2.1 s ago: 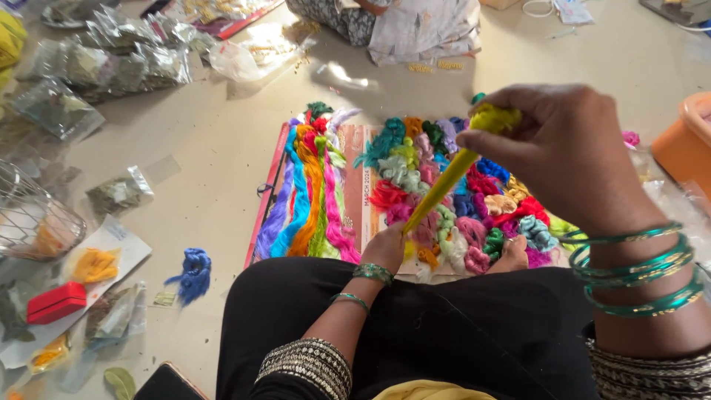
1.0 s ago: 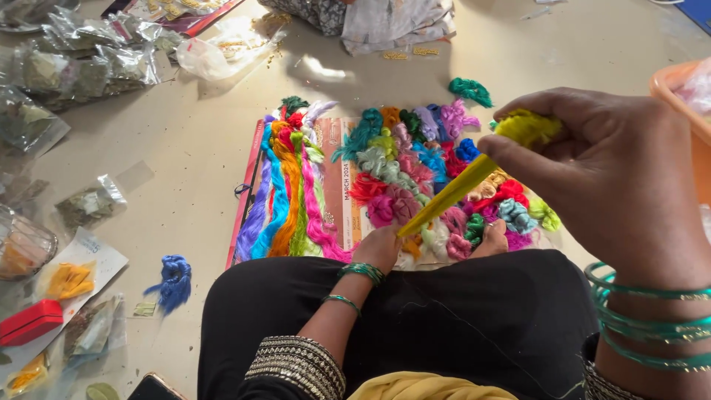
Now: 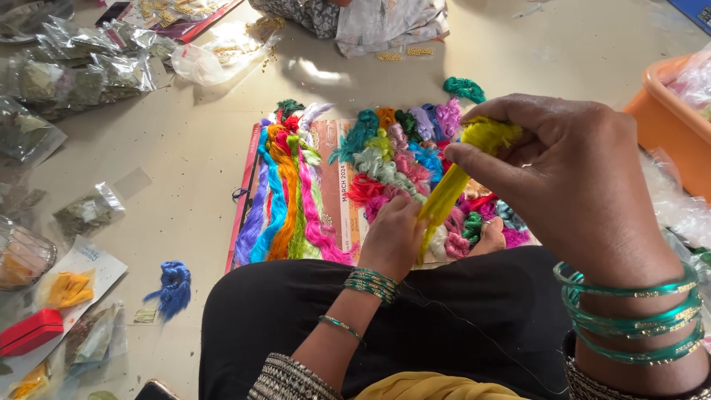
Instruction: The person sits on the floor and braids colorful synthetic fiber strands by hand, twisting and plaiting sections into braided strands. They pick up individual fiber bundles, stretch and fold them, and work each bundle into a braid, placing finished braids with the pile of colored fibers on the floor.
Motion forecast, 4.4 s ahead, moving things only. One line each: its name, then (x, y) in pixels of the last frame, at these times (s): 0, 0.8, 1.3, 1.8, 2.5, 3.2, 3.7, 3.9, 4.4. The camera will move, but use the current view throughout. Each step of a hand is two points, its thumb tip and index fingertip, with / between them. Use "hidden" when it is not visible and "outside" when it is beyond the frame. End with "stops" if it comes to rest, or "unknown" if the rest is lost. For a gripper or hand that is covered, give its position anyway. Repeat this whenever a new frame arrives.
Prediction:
yellow fiber bundle: (455, 180) (454, 188) (445, 181) (453, 184) (450, 192) (452, 189) (452, 199) (456, 199) (455, 193)
left hand: (424, 219)/(421, 214) (373, 247)/(370, 245) (442, 196)/(447, 173) (406, 233)/(408, 224) (431, 188)/(433, 145) (413, 234)/(413, 225) (406, 271)/(403, 268) (378, 238)/(383, 236) (479, 208)/(484, 200)
right hand: (460, 150)/(476, 119) (464, 152)/(479, 116) (454, 155)/(469, 121) (459, 155)/(476, 118) (456, 158)/(470, 127) (458, 165)/(468, 132) (462, 166)/(477, 130) (463, 169)/(474, 136) (459, 175)/(461, 144)

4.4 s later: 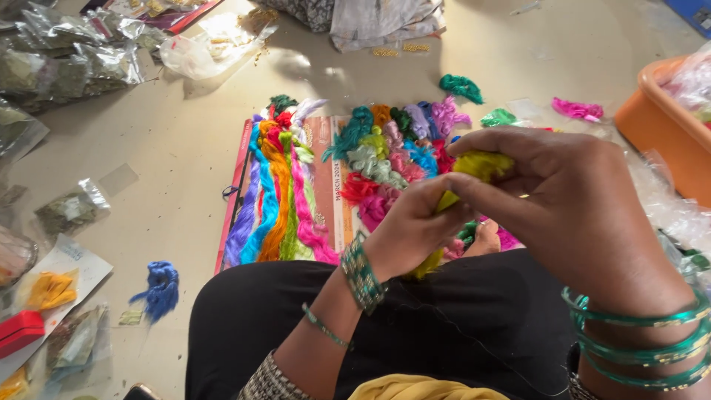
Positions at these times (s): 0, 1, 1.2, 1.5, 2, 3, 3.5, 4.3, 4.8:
yellow fiber bundle: (453, 196) (358, 189) (354, 194) (366, 206) (377, 194) (358, 159) (340, 175) (364, 189) (364, 194)
left hand: (478, 210)/(482, 203) (325, 181)/(334, 193) (328, 184)/(336, 190) (367, 190)/(386, 199) (375, 194)/(390, 210) (327, 174)/(343, 177) (307, 167)/(324, 170) (368, 191)/(379, 194) (367, 198)/(375, 204)
right hand: (459, 178)/(461, 145) (428, 233)/(431, 220) (412, 262)/(409, 249) (381, 205)/(367, 191) (395, 186)/(385, 171) (437, 158)/(443, 149) (414, 216)/(412, 199) (389, 189)/(369, 180) (379, 211)/(369, 181)

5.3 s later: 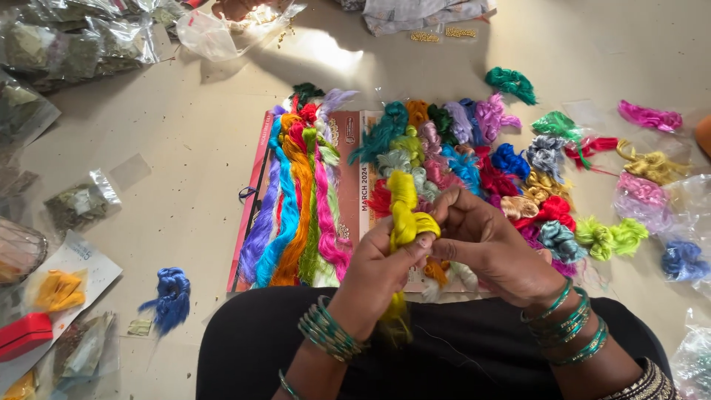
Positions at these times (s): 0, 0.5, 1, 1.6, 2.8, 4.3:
yellow fiber bundle: (409, 224) (416, 228) (418, 220) (420, 226) (430, 227) (420, 224)
left hand: (424, 240)/(430, 232) (422, 245)/(432, 228) (416, 237)/(417, 224) (422, 240)/(429, 238) (419, 229)/(423, 222) (405, 220)/(415, 222)
right hand: (432, 245)/(435, 222) (440, 255)/(422, 229) (440, 236)/(423, 222) (435, 225)/(426, 212) (448, 224)/(427, 225) (441, 233)/(424, 219)

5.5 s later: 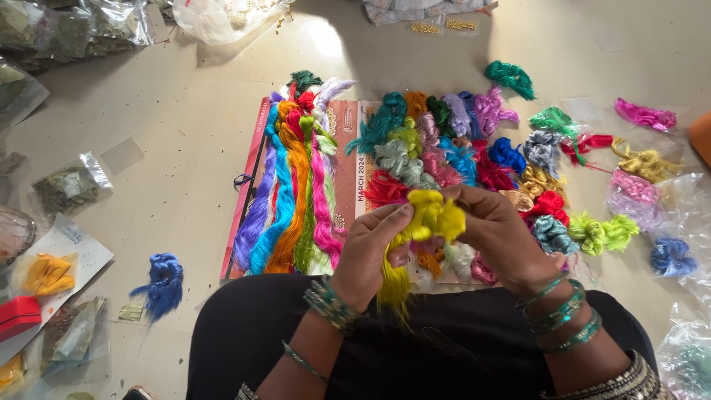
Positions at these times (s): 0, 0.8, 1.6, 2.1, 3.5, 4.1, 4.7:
yellow fiber bundle: (428, 218) (429, 210) (446, 205) (447, 208) (453, 217) (436, 232) (433, 224)
left hand: (403, 211)/(421, 214) (402, 207)/(415, 217) (419, 221)/(419, 207) (420, 222)/(416, 211) (447, 243)/(456, 211) (442, 249)/(437, 222) (441, 234)/(434, 227)
right hand: (445, 214)/(438, 204) (437, 220)/(431, 194) (477, 202)/(479, 177) (466, 200)/(462, 181) (479, 175)/(474, 164) (449, 208)/(445, 189) (448, 206)/(443, 187)

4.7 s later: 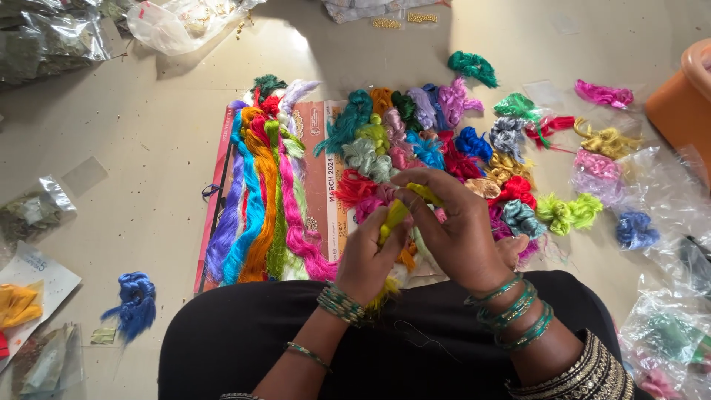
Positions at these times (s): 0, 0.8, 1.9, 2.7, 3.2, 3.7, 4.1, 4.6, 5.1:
yellow fiber bundle: (396, 217) (427, 217) (424, 214) (410, 220) (413, 220) (405, 215) (413, 204) (341, 234) (388, 224)
left hand: (406, 226)/(400, 220) (384, 276)/(379, 245) (377, 259)/(375, 253) (380, 246)/(383, 248) (339, 269)/(321, 214) (388, 241)/(401, 243) (321, 239)/(321, 260) (276, 195)/(290, 200) (364, 227)/(387, 227)
right hand: (406, 198)/(399, 179) (438, 190)/(433, 169) (439, 200)/(436, 174) (450, 185)/(447, 174) (431, 192)/(428, 181) (442, 181)/(438, 170) (463, 176)/(459, 166) (384, 265)/(369, 255) (414, 198)/(406, 182)

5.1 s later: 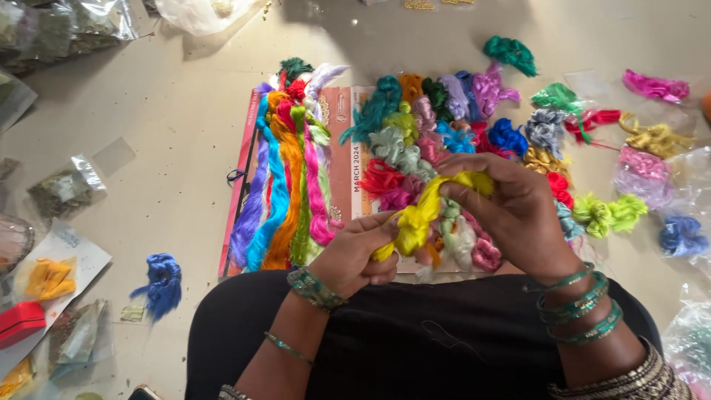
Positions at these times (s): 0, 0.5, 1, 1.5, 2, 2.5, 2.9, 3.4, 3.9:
yellow fiber bundle: (420, 217) (405, 236) (402, 233) (401, 233) (407, 235) (411, 242) (415, 230) (400, 202) (400, 215)
left hand: (394, 219)/(416, 220) (382, 211)/(407, 223) (384, 220)/(417, 229) (386, 222)/(416, 225) (399, 232)/(415, 233) (407, 235)/(411, 242) (408, 242)/(403, 224) (391, 225)/(385, 211) (398, 223)/(399, 216)
right hand: (450, 192)/(443, 175) (420, 242)/(411, 223) (431, 220)/(417, 191) (429, 216)/(397, 192) (422, 242)/(404, 215) (421, 248)/(402, 208) (414, 246)/(400, 209) (435, 216)/(422, 199) (411, 229)/(406, 172)

